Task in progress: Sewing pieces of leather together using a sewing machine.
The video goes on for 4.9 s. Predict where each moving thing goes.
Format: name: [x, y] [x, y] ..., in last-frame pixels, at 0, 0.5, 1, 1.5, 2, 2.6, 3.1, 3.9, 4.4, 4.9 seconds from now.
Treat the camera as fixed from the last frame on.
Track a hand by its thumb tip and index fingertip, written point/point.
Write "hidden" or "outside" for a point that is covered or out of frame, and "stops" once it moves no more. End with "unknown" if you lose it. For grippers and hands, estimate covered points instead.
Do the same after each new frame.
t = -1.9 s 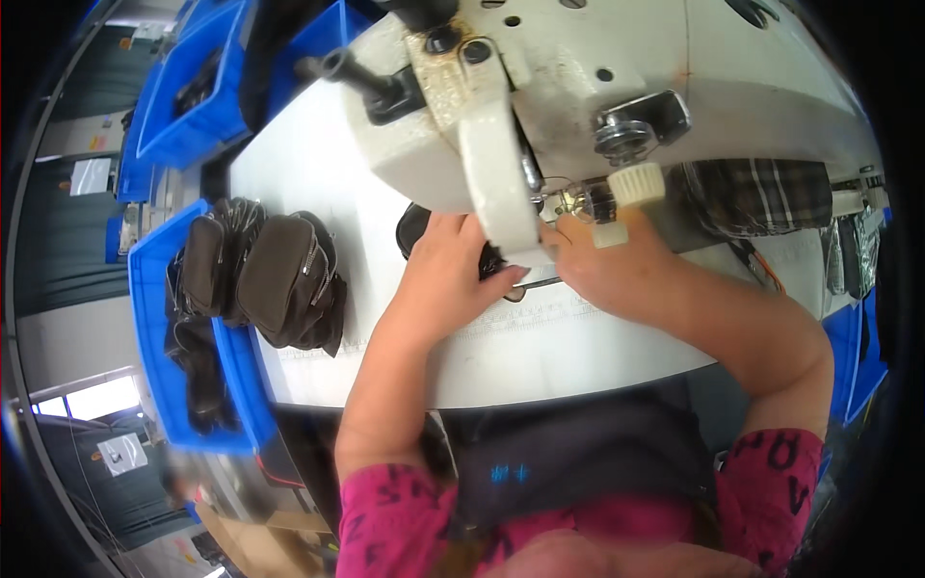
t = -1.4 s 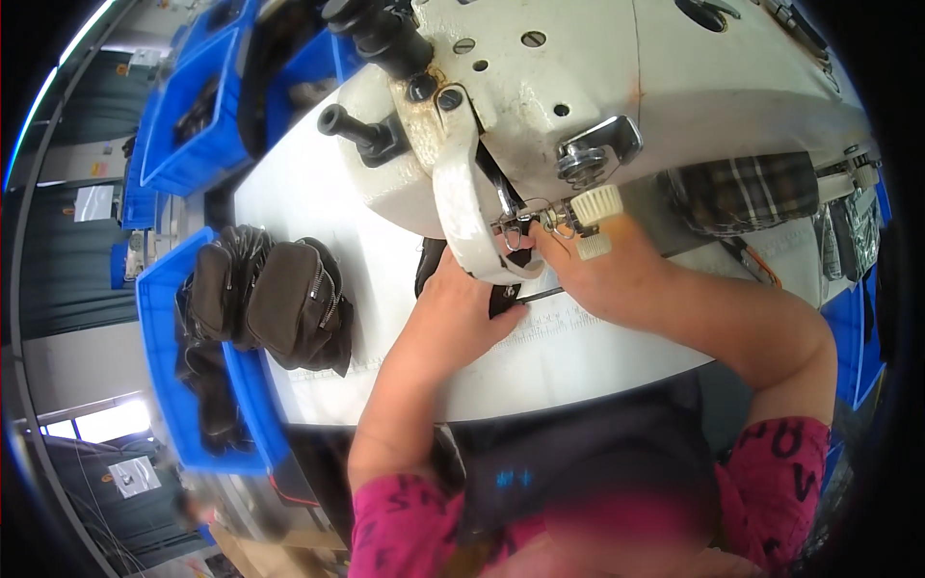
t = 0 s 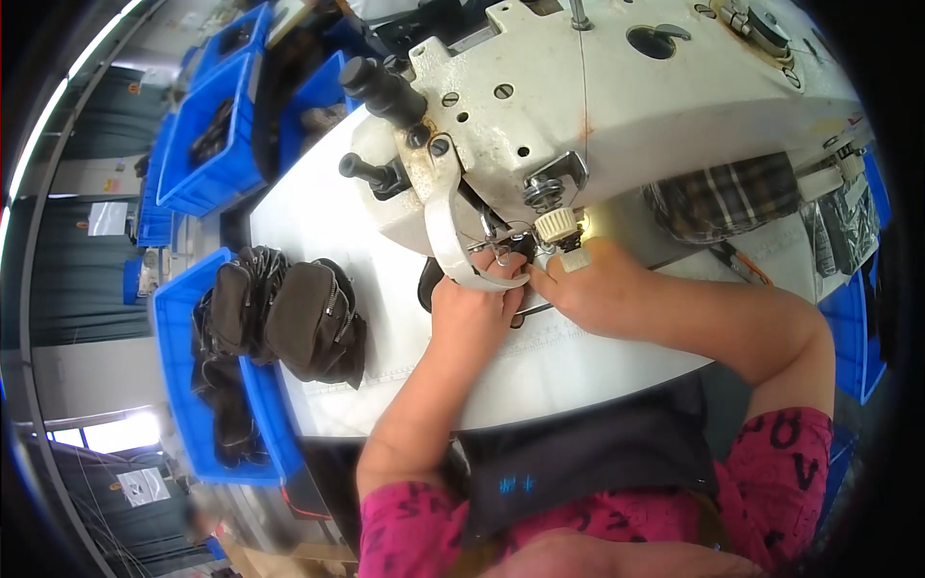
dark brown zippered leather pouch: [437, 286] [437, 275] [492, 312] [473, 296] [495, 313] [478, 306] [486, 306] [498, 311] [477, 306] [443, 291]
left hand: [511, 276]/[518, 261] [509, 279]/[513, 268] [502, 252]/[500, 252] [507, 265]/[524, 250] [496, 259]/[492, 248] [487, 223]/[487, 202] [494, 240]/[486, 213] [490, 275]/[496, 262] [513, 275]/[524, 255] [518, 272]/[531, 245]
right hand: [559, 291]/[552, 282] [562, 292]/[536, 265] [569, 299]/[545, 270] [562, 301]/[548, 280] [559, 300]/[546, 280] [548, 299]/[537, 288] [546, 297]/[540, 285] [550, 303]/[545, 290] [565, 306]/[559, 296] [568, 299]/[544, 271]

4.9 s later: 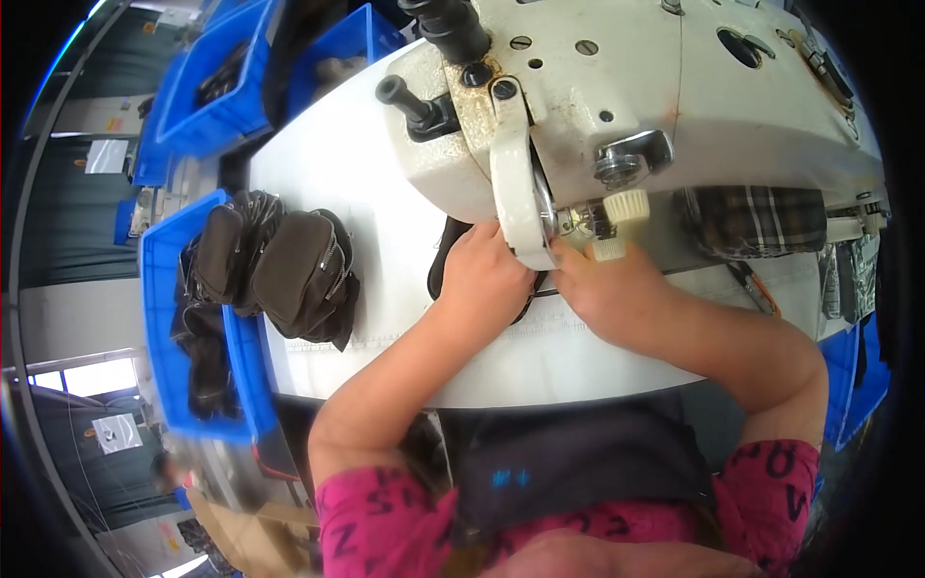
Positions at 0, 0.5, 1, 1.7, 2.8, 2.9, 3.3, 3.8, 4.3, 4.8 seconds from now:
dark brown zippered leather pouch: [448, 260] [498, 273] [467, 250] [470, 249] [513, 276] [512, 275] [505, 264] [493, 266] [517, 288] [479, 253]
left hand: [530, 252]/[549, 226] [534, 309]/[535, 239] [535, 289]/[548, 234] [533, 296]/[548, 244] [538, 253]/[540, 231] [541, 250]/[541, 226] [559, 305]/[554, 244] [526, 273]/[540, 247] [529, 272]/[537, 257] [536, 269]/[544, 259]
right hand: [577, 288]/[556, 255] [589, 276]/[559, 240] [585, 285]/[565, 265] [588, 301]/[576, 285] [590, 287]/[583, 279] [592, 284]/[585, 274] [594, 275]/[577, 257] [568, 334]/[551, 301] [571, 334]/[554, 303] [571, 338]/[565, 310]

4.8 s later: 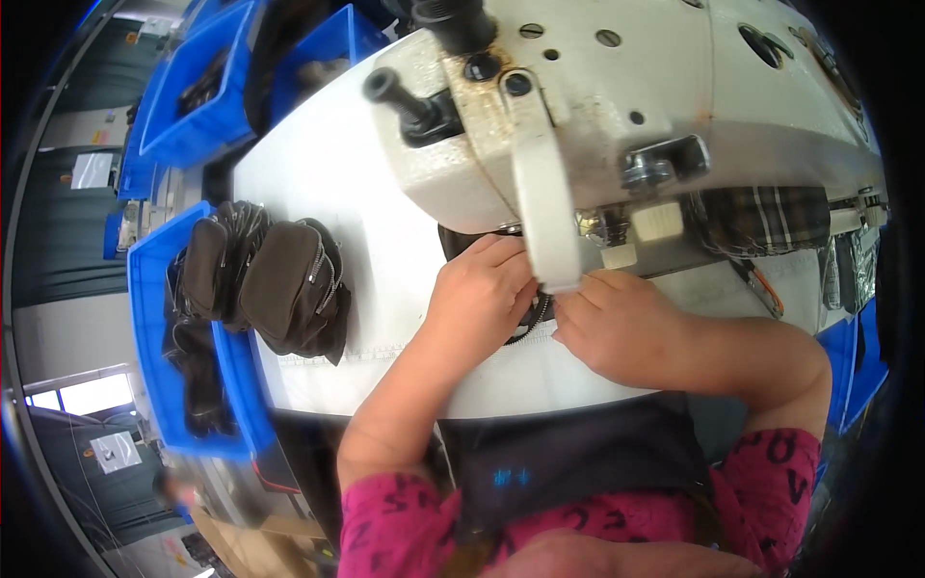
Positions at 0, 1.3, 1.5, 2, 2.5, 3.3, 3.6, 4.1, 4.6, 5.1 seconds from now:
dark brown zippered leather pouch: [474, 257] [540, 262] [535, 266] [533, 269] [508, 234] [502, 246] [504, 261] [502, 246] [505, 249] [467, 226]
left hand: [534, 271]/[542, 261] [515, 203]/[514, 197] [512, 210]/[513, 205] [512, 217]/[513, 211] [549, 304]/[529, 282] [523, 261]/[510, 256] [486, 220]/[495, 228] [518, 249]/[530, 220] [512, 236]/[520, 219] [527, 255]/[536, 236]
right hand: [572, 340]/[566, 312] [599, 267]/[573, 232] [595, 272]/[559, 245] [591, 274]/[560, 254] [593, 242]/[579, 225] [566, 236]/[563, 219] [553, 235]/[555, 220] [562, 287]/[568, 278] [558, 316]/[551, 277] [544, 319]/[546, 258]

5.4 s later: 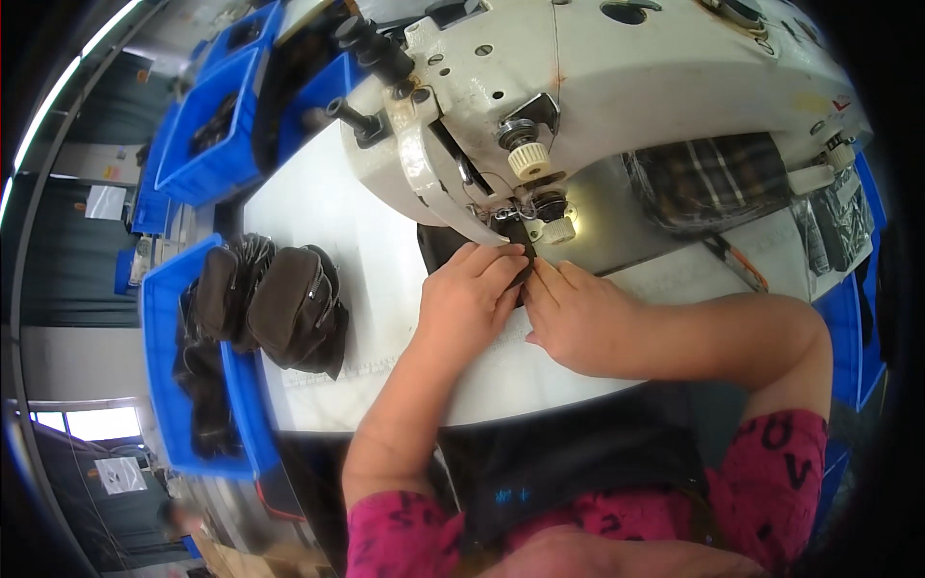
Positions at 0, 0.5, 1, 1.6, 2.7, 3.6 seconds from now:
dark brown zippered leather pouch: [448, 246] [445, 245] [441, 247] [439, 249] [435, 239] [422, 232]
left hand: [512, 284]/[520, 262] [510, 273]/[522, 249] [514, 276]/[522, 254] [510, 272]/[518, 253] [506, 263]/[515, 246] [506, 253]/[513, 232]
right hand: [540, 335]/[542, 289] [542, 330]/[537, 281] [542, 324]/[538, 287] [531, 337]/[534, 297] [529, 339]/[530, 284] [530, 329]/[528, 273]

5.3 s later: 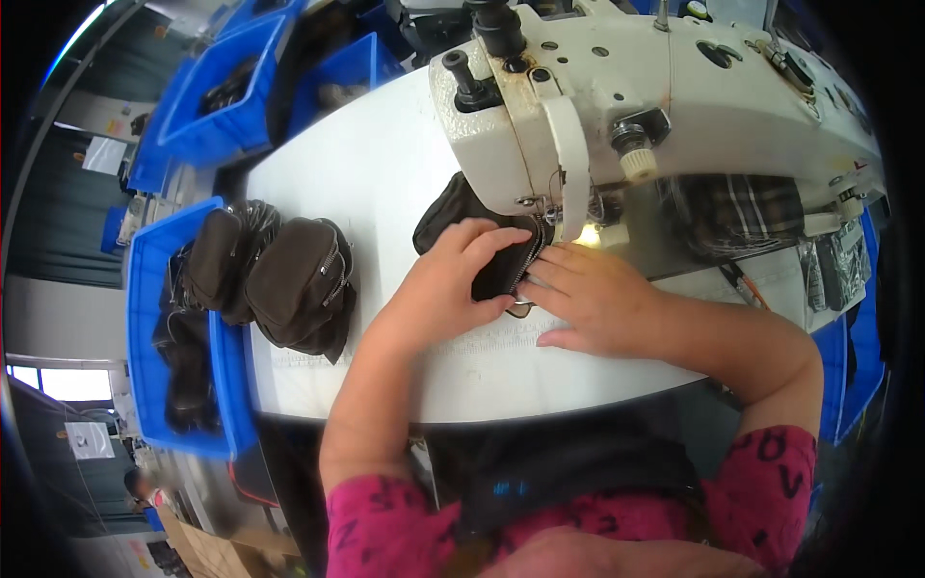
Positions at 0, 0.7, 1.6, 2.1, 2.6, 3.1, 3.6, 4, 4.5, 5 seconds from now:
dark brown zippered leather pouch: [480, 238] [454, 235] [445, 242] [446, 243] [447, 241] [455, 256] [462, 253] [458, 247] stops
left hand: [504, 293]/[524, 233] [507, 275]/[514, 249] [518, 271]/[533, 255] [530, 260]/[531, 250] [520, 268]/[536, 250] [533, 282]/[542, 265] [538, 288]/[550, 274] [537, 276]/[546, 260] [539, 267]/[546, 254] [541, 264]/[547, 251]
right hand: [546, 338]/[528, 289] [537, 342]/[532, 298] [537, 349]/[538, 315] [543, 336]/[549, 309] [547, 334]/[552, 309] [565, 341]/[559, 315] [570, 342]/[564, 323] [569, 324]/[565, 309] [568, 312]/[566, 298] [572, 305]/[567, 289]

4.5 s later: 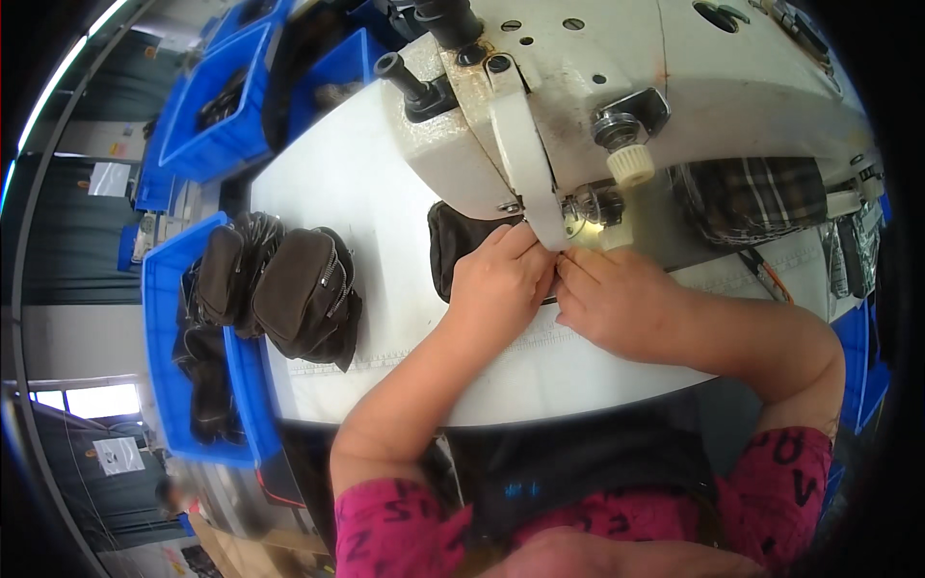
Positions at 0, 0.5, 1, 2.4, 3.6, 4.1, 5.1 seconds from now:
dark brown zippered leather pouch: [457, 243] [458, 239] [445, 231] [440, 229] [450, 234] [448, 227] [452, 240]
left hand: [546, 261]/[552, 247] [547, 258]/[553, 244] [528, 250]/[532, 236] [529, 243]/[530, 233] [540, 256]/[547, 239] [539, 258]/[548, 241] [541, 257]/[548, 233]
right hand: [578, 307]/[576, 293] [583, 299]/[577, 283] [584, 291]/[579, 277] [569, 301]/[565, 284] [563, 307]/[564, 277] [563, 311]/[561, 271] [566, 296]/[571, 261]

